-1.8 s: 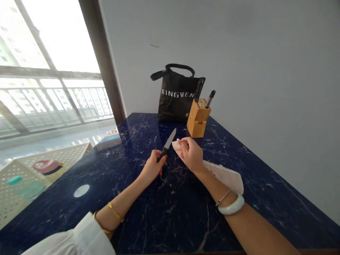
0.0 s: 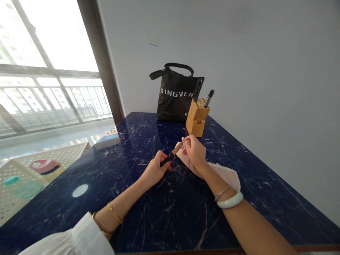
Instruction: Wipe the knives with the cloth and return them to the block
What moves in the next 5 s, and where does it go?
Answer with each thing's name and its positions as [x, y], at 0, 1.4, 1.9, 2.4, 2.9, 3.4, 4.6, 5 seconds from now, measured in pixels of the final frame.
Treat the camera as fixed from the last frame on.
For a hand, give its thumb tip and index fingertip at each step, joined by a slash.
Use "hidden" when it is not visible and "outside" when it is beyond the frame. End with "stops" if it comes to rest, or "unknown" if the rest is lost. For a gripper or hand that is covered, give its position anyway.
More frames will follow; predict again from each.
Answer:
small black-handled knife: [173, 153] [170, 147] [174, 155] [166, 145] [171, 147] [170, 147] [170, 145] [171, 148]
left hand: [170, 162]/[168, 161] [169, 156]/[163, 157] [171, 161]/[166, 161] [165, 156]/[161, 155] [166, 159]/[164, 157] [166, 160]/[164, 158] [165, 158]/[166, 152] [167, 160]/[168, 155]
right hand: [185, 139]/[185, 142] [187, 136]/[187, 139] [198, 135]/[197, 136] [177, 143]/[177, 144] [170, 149]/[171, 149] [170, 149]/[170, 150] [171, 148]/[170, 148] [173, 146]/[173, 146]

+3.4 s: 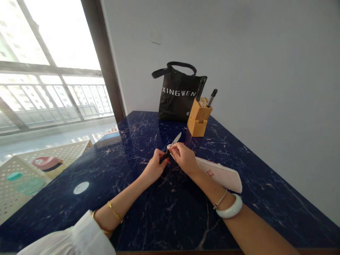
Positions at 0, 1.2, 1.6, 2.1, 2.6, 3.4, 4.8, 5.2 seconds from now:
small black-handled knife: [172, 146] [172, 144] [173, 148] [169, 145] [169, 141] [161, 144] [166, 142] [167, 142]
left hand: [168, 159]/[166, 157] [167, 157]/[168, 151] [168, 159]/[170, 154] [166, 155]/[167, 150] [161, 144]/[168, 151] [151, 141]/[166, 142] [156, 142]/[166, 142] [157, 143]/[166, 142]
right hand: [172, 149]/[172, 149] [173, 147]/[172, 147] [175, 145]/[175, 146] [182, 140]/[182, 141] [165, 149]/[165, 149] [159, 158]/[158, 157] [162, 155]/[162, 154] [161, 158]/[160, 157]

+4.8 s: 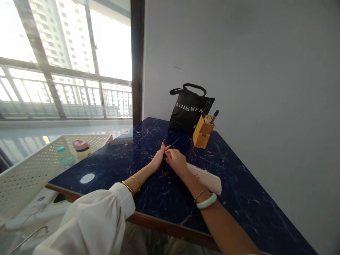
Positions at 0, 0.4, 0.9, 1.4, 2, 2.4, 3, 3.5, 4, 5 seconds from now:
left hand: [163, 144]/[171, 146] [164, 144]/[172, 146] [170, 153]/[171, 146] [170, 154]/[171, 146] [169, 162]/[173, 147] [168, 162]/[173, 147] [166, 158]/[170, 146] [163, 146]/[170, 146] [166, 152]/[170, 147] [166, 160]/[172, 148]
right hand: [167, 154]/[167, 154] [165, 156]/[164, 155] [171, 153]/[170, 152] [174, 155]/[172, 151] [179, 151]/[177, 149] [174, 154]/[172, 152] [169, 158]/[167, 155] [169, 157]/[166, 155] [173, 153]/[171, 151] [170, 156]/[169, 154]

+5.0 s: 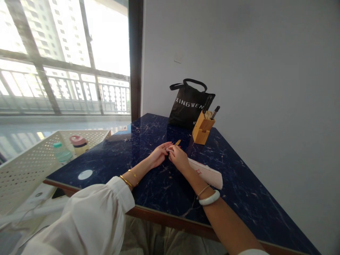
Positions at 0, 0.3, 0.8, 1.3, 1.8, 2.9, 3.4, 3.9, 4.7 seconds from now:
small black-handled knife: [175, 145] [170, 149] [171, 148] [172, 146] [170, 150] [177, 147] [174, 142] [225, 120] [222, 108]
pink patterned cloth: [202, 171] [203, 172] [203, 172] [202, 171] [203, 172] [204, 172] [204, 171] [197, 168] [195, 167]
left hand: [167, 155]/[172, 143] [166, 153]/[169, 141] [164, 150]/[169, 141] [162, 145]/[166, 143] [172, 151]/[174, 147] [169, 146]/[173, 146] [171, 143]/[171, 133] [178, 145]/[179, 136] [175, 149]/[176, 143]
right hand: [171, 152]/[169, 150] [172, 150]/[171, 149] [170, 151]/[168, 149] [166, 154]/[164, 152] [172, 149]/[170, 148] [176, 147]/[175, 147] [176, 144]/[175, 132] [218, 120]/[217, 122] [226, 102]/[223, 108]

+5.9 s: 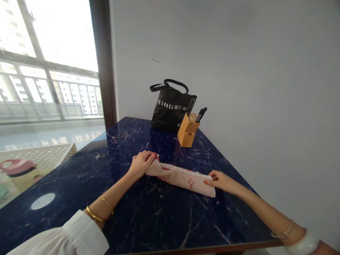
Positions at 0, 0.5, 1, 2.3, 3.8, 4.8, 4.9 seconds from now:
pink patterned cloth: [181, 177] [187, 174] [184, 174] [189, 171] [194, 152] [198, 153] [198, 153]
left hand: [155, 154]/[156, 156] [162, 163]/[160, 167] [167, 171]/[166, 170] [166, 172]/[169, 171] [159, 163]/[162, 161] [156, 161]/[158, 159] [156, 161]/[158, 159]
right hand: [206, 181]/[209, 179] [212, 170]/[215, 167] [199, 170]/[196, 166] [216, 163]/[219, 162] [200, 155]/[194, 152] [186, 138]/[197, 133] [188, 138]/[199, 133]

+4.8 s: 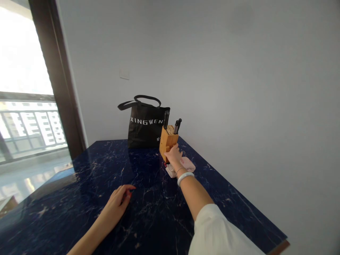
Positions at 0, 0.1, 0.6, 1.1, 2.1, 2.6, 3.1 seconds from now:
wooden knife block with knives: [168, 144] [171, 144] [180, 143] stops
left hand: [131, 192]/[134, 189] [131, 192]/[134, 189] [132, 194]/[136, 189] [132, 195]/[135, 189] [136, 201]/[138, 189] stops
right hand: [166, 153]/[177, 145] [168, 153]/[179, 145] [181, 152]/[191, 150] unknown

